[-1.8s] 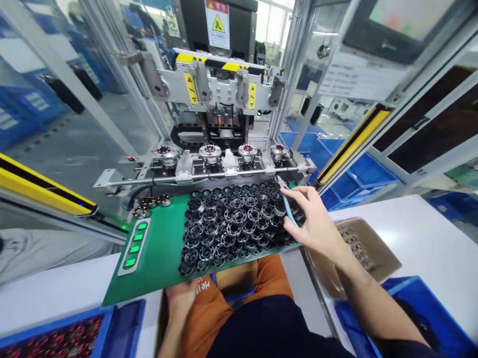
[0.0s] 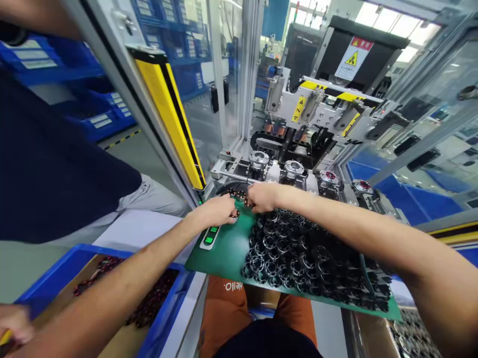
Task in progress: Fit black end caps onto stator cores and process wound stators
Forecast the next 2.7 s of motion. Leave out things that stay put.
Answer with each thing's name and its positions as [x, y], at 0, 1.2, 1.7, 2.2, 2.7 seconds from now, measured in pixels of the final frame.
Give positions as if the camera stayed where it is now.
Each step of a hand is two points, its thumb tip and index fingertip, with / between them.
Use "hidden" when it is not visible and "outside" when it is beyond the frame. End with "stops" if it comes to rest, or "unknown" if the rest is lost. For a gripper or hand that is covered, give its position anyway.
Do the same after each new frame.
copper-wound stator: [249, 202] hidden hidden [247, 217] [247, 217]
red-wire wound stator: [329, 176] [327, 175] [328, 172] [271, 202] [227, 226]
red-wire wound stator: [362, 185] [355, 184] [384, 172] outside hidden
right hand: [254, 211]/[254, 208] [352, 198]/[353, 195] [382, 182]/[386, 193] outside [229, 226]/[225, 229]

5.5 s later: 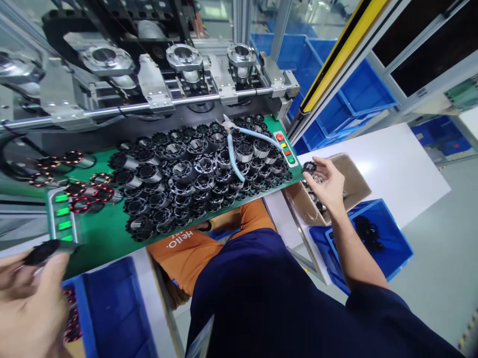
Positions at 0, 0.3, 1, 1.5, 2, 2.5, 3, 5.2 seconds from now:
black-capped stator core: hidden [84, 256] outside outside outside outside outside outside
black-capped stator core: [311, 169] [303, 174] [173, 30] [91, 34] [96, 35] [92, 35] [88, 53] [94, 48]
right hand: [304, 173]/[310, 159] [297, 176]/[303, 168] [186, 57]/[158, 15] [89, 48]/[84, 29] [115, 56]/[91, 35] [110, 57]/[91, 40] [118, 92]/[76, 40] [301, 174]/[306, 170]

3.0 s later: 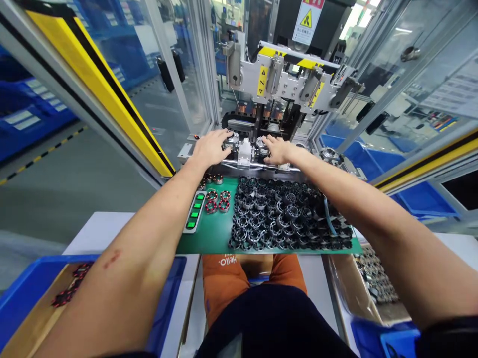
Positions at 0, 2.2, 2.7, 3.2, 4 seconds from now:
black-capped stator core: hidden hidden [208, 244] [193, 239] [207, 239]
right hand: [266, 160]/[260, 138] [364, 247]/[366, 244] unknown

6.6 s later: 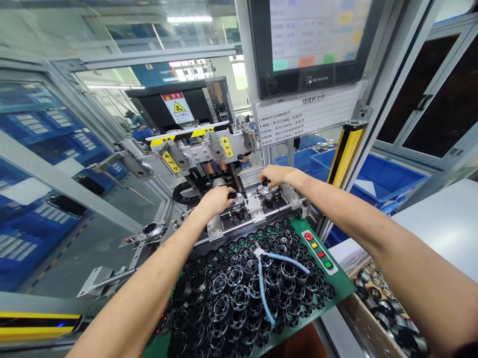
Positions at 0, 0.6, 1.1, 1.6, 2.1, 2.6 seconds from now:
black-capped stator core: [265, 182] [267, 183] [271, 182] [267, 191] [269, 191] hidden
left hand: [234, 201]/[235, 194] [225, 210]/[218, 195] unknown
right hand: [264, 190]/[261, 184] [264, 190]/[262, 184] [270, 187]/[264, 184] [272, 195]/[265, 185] [274, 194]/[267, 184] [254, 199]/[251, 189]

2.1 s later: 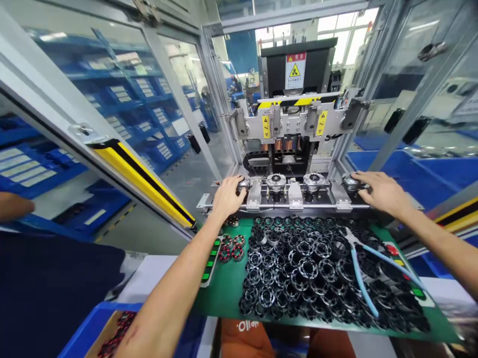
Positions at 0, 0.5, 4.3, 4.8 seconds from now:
left hand: [243, 190]/[242, 179] [260, 180]/[258, 166] outside unknown
right hand: [360, 187]/[352, 175] [337, 185]/[335, 174] unknown

